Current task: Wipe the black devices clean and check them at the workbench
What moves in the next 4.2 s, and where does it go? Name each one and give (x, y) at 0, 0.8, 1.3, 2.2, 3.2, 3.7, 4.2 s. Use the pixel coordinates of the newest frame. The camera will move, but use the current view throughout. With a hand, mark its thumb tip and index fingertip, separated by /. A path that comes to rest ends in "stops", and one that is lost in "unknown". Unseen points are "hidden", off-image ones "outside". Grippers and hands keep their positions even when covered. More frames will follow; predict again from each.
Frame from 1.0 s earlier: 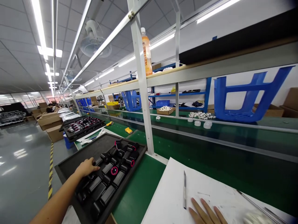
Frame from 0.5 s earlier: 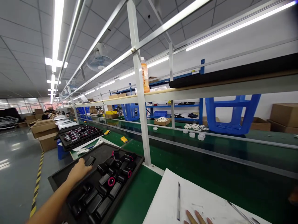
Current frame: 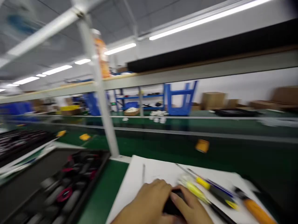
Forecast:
black device with pink ring: (173, 203) (181, 201) (177, 193) (173, 188) (176, 198) (175, 204) (175, 193)
left hand: (179, 219)/(177, 195) (177, 208)/(184, 191) (177, 198)/(178, 186) unknown

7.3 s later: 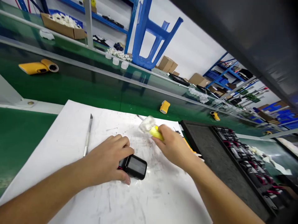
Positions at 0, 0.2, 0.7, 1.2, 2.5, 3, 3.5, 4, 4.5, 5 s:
black device with pink ring: (131, 165) (129, 169) (132, 171) (130, 173) (135, 169) (135, 170) (135, 168) (135, 168) (134, 172) (134, 168)
cloth-wrapped hammer with yellow and black handle: (158, 134) (175, 141) (191, 171) (168, 177) hidden (163, 176) (187, 179) (204, 175) (168, 179) hidden
left hand: (129, 182)/(131, 159) (129, 190)/(134, 162) (130, 191)/(128, 167) (128, 193)/(128, 167) (132, 200)/(140, 150) (131, 198)/(140, 150) (131, 198)/(141, 150) (130, 198)/(140, 150) (130, 197)/(140, 147) (131, 197)/(139, 146)
right hand: (155, 137)/(158, 137) (161, 146)/(167, 145) (166, 176)/(170, 182) (169, 177)/(176, 184) unknown

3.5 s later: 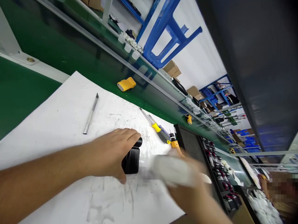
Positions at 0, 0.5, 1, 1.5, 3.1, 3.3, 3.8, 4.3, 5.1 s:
black device with pink ring: (132, 157) (132, 157) (131, 161) (132, 157) (132, 158) (133, 157) (133, 158) (133, 140) (138, 142)
cloth-wrapped hammer with yellow and black handle: (179, 174) (196, 173) (160, 173) hidden hidden (163, 172) (165, 157) (158, 137) (158, 137)
left hand: (124, 183)/(141, 142) (124, 183)/(140, 142) (123, 183)/(140, 139) (125, 182)/(139, 138) (124, 183)/(140, 139) (125, 181)/(141, 139) (125, 186)/(141, 139) (131, 155)/(139, 122) (135, 150)/(144, 124)
right hand: (165, 170)/(160, 172) (167, 165)/(163, 166) (162, 172)/(158, 171) unknown

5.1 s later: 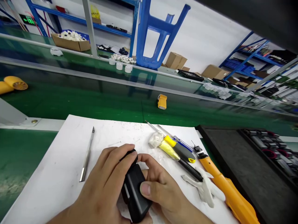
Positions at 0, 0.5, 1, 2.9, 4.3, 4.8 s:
black device with pink ring: (135, 187) (138, 180) (137, 181) (134, 188) (138, 188) (135, 188)
cloth-wrapped hammer with yellow and black handle: (173, 154) (173, 154) (173, 154) (176, 210) (206, 201) (291, 194)
left hand: (137, 195)/(137, 157) (144, 213)/(133, 149) (146, 219)/(137, 152) (130, 203)/(124, 183) (129, 211)/(124, 187) (130, 209)/(123, 187)
right hand: (142, 186)/(132, 165) (148, 166)/(144, 181) (145, 166)/(148, 196) outside outside outside

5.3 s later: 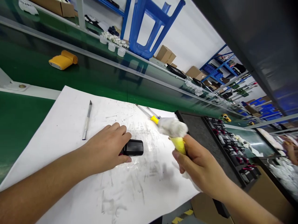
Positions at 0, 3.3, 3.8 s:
cloth-wrapped hammer with yellow and black handle: (179, 143) (168, 141) (172, 135)
right hand: (174, 148)/(176, 151) (171, 143)/(173, 145) (165, 135)/(167, 138)

